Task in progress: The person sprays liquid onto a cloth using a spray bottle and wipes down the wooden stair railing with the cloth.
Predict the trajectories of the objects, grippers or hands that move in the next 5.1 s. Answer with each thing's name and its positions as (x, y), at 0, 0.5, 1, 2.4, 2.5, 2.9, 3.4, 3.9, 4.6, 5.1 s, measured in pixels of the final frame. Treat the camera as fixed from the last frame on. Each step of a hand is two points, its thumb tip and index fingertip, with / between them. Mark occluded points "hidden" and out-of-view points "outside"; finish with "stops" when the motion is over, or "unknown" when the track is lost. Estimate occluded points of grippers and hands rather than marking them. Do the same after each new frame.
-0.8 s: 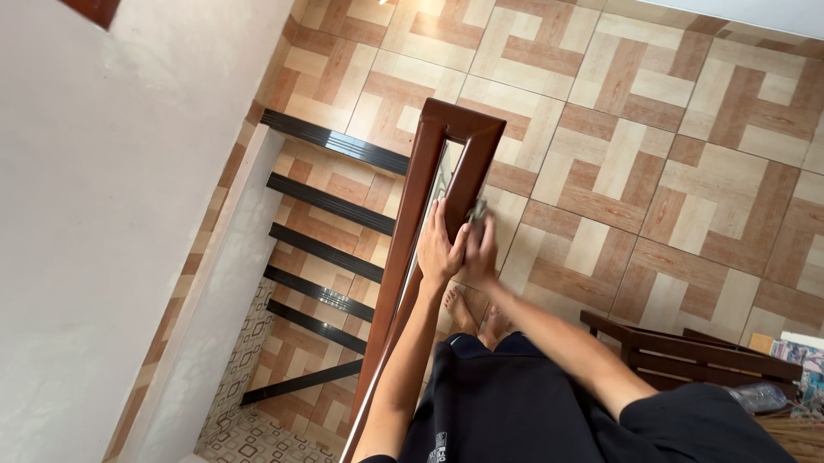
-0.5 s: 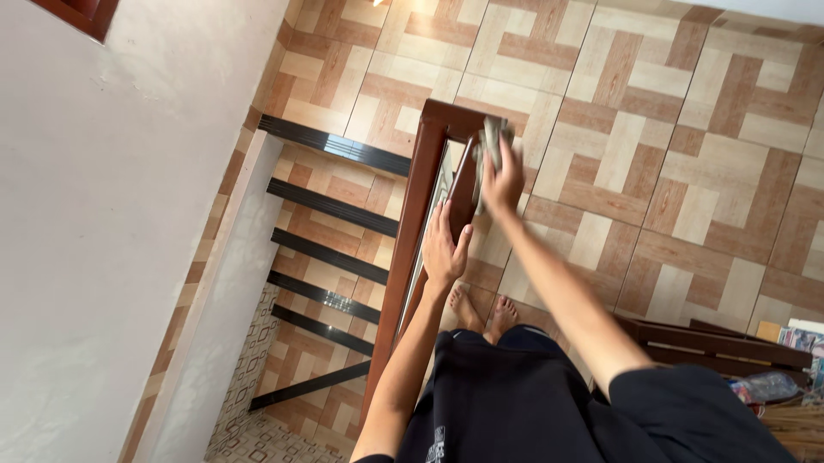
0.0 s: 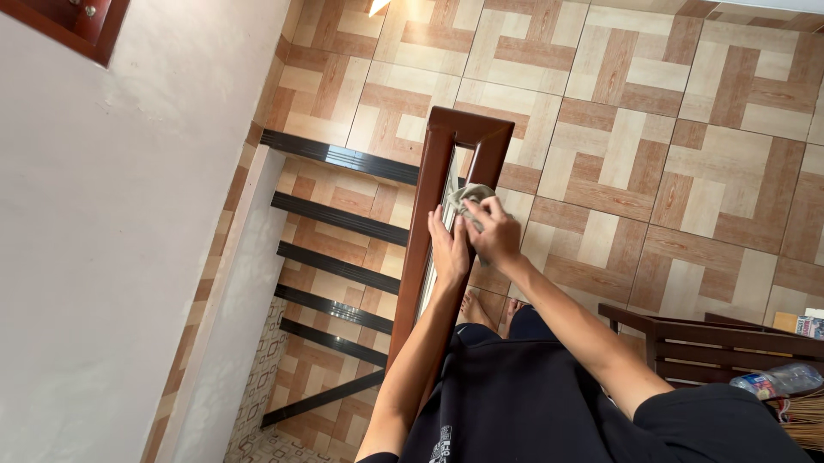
grey-beige cleaning cloth: (471, 201) (480, 131) (489, 129) (494, 109) (484, 111) (468, 110) (461, 108) (495, 103) (477, 115) (435, 111)
left hand: (457, 217)/(436, 204) (475, 210)/(451, 191) (479, 162)/(454, 149) (471, 134)/(440, 130) (468, 132)/(437, 126) (450, 110)/(425, 105) (452, 109)/(420, 105) (465, 122)/(438, 121) (453, 131)/(434, 135) (456, 130)/(433, 135)
right hand: (465, 215)/(464, 204) (473, 152)/(474, 138) (460, 124)/(460, 111) (482, 103)/(482, 92) (467, 99)/(465, 90) (452, 101)/(447, 101) (448, 99)/(444, 93) (497, 107)/(486, 95) (485, 129)/(469, 125) (435, 114)/(424, 106)

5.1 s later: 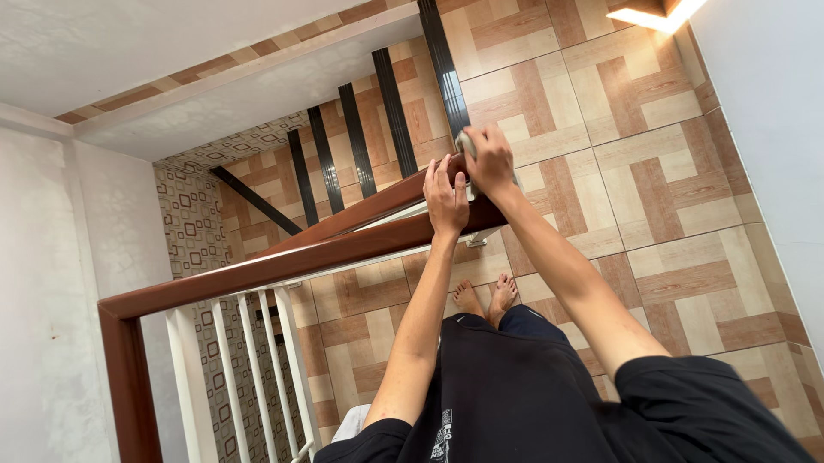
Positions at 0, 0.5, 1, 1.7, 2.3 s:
grey-beige cleaning cloth: (467, 144) (488, 197) (485, 128) (457, 145) (482, 188)
left hand: (461, 173)/(448, 156) (456, 172)/(445, 155) (483, 162)/(455, 153) (462, 169)/(428, 164) (414, 225)/(401, 214)
right hand: (466, 145)/(465, 131) (474, 210)/(472, 200) (501, 138)/(495, 124) (465, 166)/(449, 131) (475, 219)/(447, 198)

